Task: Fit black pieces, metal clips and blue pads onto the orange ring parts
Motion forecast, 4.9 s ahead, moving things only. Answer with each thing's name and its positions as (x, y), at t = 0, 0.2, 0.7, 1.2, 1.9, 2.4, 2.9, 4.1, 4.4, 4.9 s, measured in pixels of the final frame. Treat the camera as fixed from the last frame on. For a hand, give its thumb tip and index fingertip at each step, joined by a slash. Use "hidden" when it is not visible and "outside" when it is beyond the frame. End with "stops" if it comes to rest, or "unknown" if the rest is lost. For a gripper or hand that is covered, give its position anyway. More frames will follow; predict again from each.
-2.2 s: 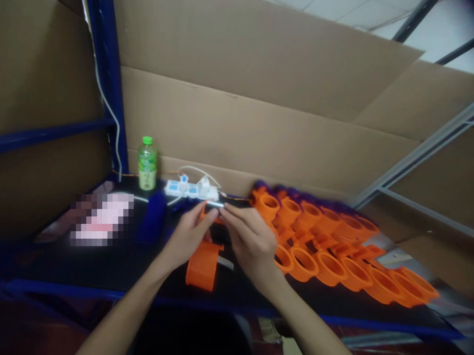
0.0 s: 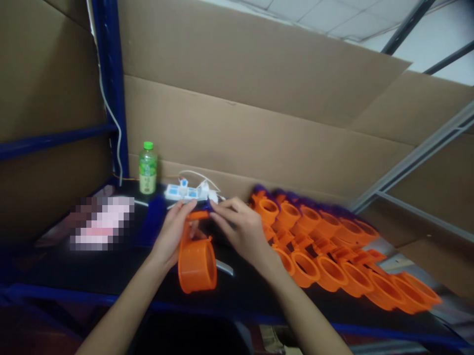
orange ring part: (196, 256) (196, 259) (193, 270) (188, 281) (195, 288) (191, 233) (187, 229) (203, 229) (207, 230) (208, 236)
black plastic piece: (200, 206) (199, 207) (203, 212) (196, 215) hidden hidden hidden hidden hidden hidden
small blue clip: (209, 207) (209, 207) (212, 216) (211, 229) (204, 227) (178, 191) (168, 190) (187, 200) (189, 213) (186, 209)
flat blue pad: hidden hidden hidden hidden hidden hidden hidden (206, 206) (216, 222) (223, 249)
left hand: (198, 199)/(196, 205) (198, 198)/(196, 209) (204, 204)/(201, 212) (206, 220)/(211, 210) (199, 212)/(214, 216) (186, 193)/(186, 189) (175, 189)/(173, 188) (195, 199)/(183, 189) (205, 218)/(192, 187) (213, 264)/(210, 206)
right hand: (215, 216)/(207, 204) (215, 218)/(207, 202) (219, 227)/(209, 212) (218, 237)/(211, 214) (216, 236)/(206, 212) (217, 213)/(211, 199) unknown

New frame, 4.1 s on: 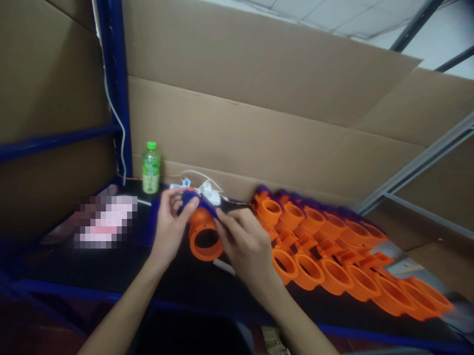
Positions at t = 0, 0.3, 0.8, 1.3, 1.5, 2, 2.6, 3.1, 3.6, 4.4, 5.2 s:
orange ring part: (204, 229) (209, 229) (211, 235) (210, 223) (231, 213) (243, 212) (243, 211) (247, 213) stops
orange ring part: (283, 262) (283, 262) (283, 262) (283, 262) (283, 262) (283, 262) (283, 262) (273, 257) (255, 255) (209, 252) (220, 262)
small blue clip: (189, 199) (191, 213) (188, 209) (186, 206) (218, 186) hidden hidden hidden hidden hidden hidden
flat blue pad: (208, 206) (218, 222) (224, 249) (211, 208) (234, 196) hidden hidden hidden hidden hidden hidden
left hand: (197, 199)/(186, 189) (207, 218)/(194, 187) (214, 263)/(212, 206) (201, 204)/(188, 189) (201, 203)/(187, 186) (205, 208)/(200, 195) (210, 212)/(209, 202) (210, 213)/(211, 203) (215, 215)/(216, 208) (205, 205)/(205, 203) (218, 220)/(215, 218)
right hand: (220, 222)/(212, 210) (226, 214)/(219, 207) (226, 226)/(224, 219) (210, 243)/(208, 209) (228, 224)/(232, 198) (237, 212)/(248, 203) (236, 208)/(248, 205) (274, 268)/(265, 245) unknown

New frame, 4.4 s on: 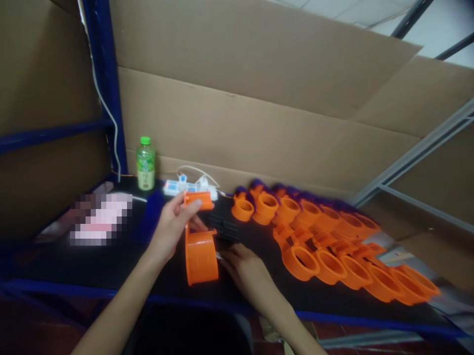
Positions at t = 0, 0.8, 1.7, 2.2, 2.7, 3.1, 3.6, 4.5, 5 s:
orange ring part: (200, 247) (210, 257) hidden hidden hidden hidden hidden hidden (197, 256)
thin metal clip: hidden (233, 241) (241, 229) (242, 234) (234, 230) (223, 226) (213, 206) (222, 218) hidden
black plastic piece: hidden hidden hidden hidden hidden hidden hidden (221, 226) (204, 208)
left hand: (201, 200)/(201, 198) (214, 214)/(211, 213) (225, 230)/(225, 220) (224, 237)/(226, 224) (231, 244)/(230, 234) (232, 245)/(227, 239) (215, 215)/(212, 216) (229, 233)/(225, 226) (208, 206)/(207, 208)
right hand: (226, 258)/(219, 253) (235, 244)/(233, 248) (246, 232)/(245, 235) (247, 237)/(249, 243) (237, 232)/(241, 237) (220, 227)/(229, 229) (242, 244)/(238, 241) (238, 236)/(231, 227) (231, 221)/(224, 204)

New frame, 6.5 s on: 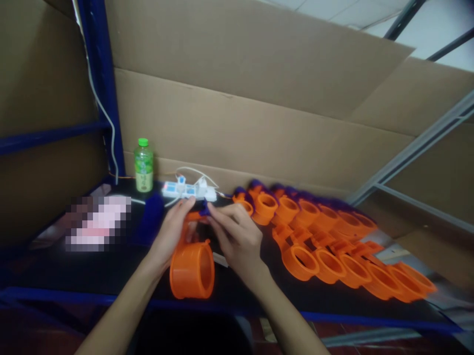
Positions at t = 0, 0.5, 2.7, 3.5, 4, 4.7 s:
orange ring part: (192, 262) (200, 271) (190, 231) (200, 232) (199, 234) (213, 233)
small blue clip: (205, 210) (208, 215) (169, 192) (181, 199) (182, 203) (198, 238)
flat blue pad: hidden hidden (182, 179) (206, 207) (207, 212) (231, 245)
left hand: (195, 197)/(196, 211) (202, 203)/(203, 214) (175, 189)/(171, 192) (187, 196)/(175, 192) (197, 203)/(179, 191) (213, 251)/(197, 218)
right hand: (214, 218)/(206, 205) (217, 227)/(212, 212) (191, 181)/(192, 174) (216, 213)/(213, 205) (210, 223)/(207, 212) (228, 221)/(227, 217)

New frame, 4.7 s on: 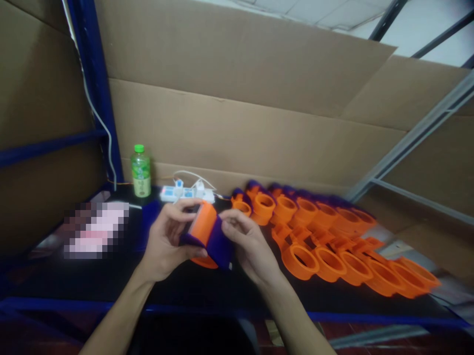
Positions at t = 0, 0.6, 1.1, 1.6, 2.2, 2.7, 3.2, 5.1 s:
orange ring part: (204, 235) (215, 242) (274, 253) stops
small blue clip: (190, 240) (191, 212) (261, 225) stops
flat blue pad: (220, 246) (216, 221) (274, 235) (282, 239) stops
left hand: (207, 253)/(190, 221) (204, 212)/(187, 195) (196, 206)/(195, 195) (203, 211)/(204, 205) (209, 215)/(213, 213) (212, 218)/(215, 216) (213, 220)/(217, 218) (214, 221)/(218, 220)
right hand: (221, 222)/(221, 218) (204, 270)/(224, 226) (264, 256)/(279, 236) (302, 269)/(292, 247) (280, 210)/(281, 200) (264, 194)/(265, 191) (269, 197)/(274, 194) unknown

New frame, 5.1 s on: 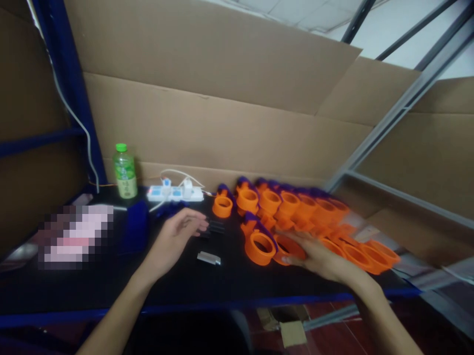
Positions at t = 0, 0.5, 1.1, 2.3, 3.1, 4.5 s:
orange ring part: hidden (280, 218) (187, 247) (184, 271) (185, 274) (184, 263)
thin metal clip: hidden hidden hidden (229, 227) (204, 218) (198, 210)
left hand: (202, 218)/(206, 217) (208, 227)/(209, 211) (190, 207)/(190, 200) (204, 227)/(206, 208) (212, 233)/(213, 224) (206, 223)/(204, 214)

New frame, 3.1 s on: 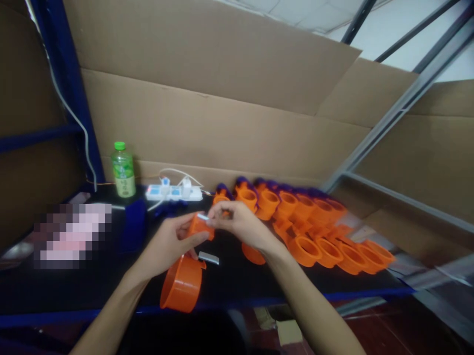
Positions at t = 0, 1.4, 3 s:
orange ring part: (184, 273) (188, 262) (181, 255)
thin metal clip: (204, 217) (198, 209) (176, 200)
black plastic piece: hidden (199, 217) (175, 208)
left hand: (212, 232)/(213, 223) (206, 222)/(204, 213) (186, 204)/(186, 207)
right hand: (208, 219)/(212, 220) (214, 223)/(204, 212) (195, 201)/(191, 201)

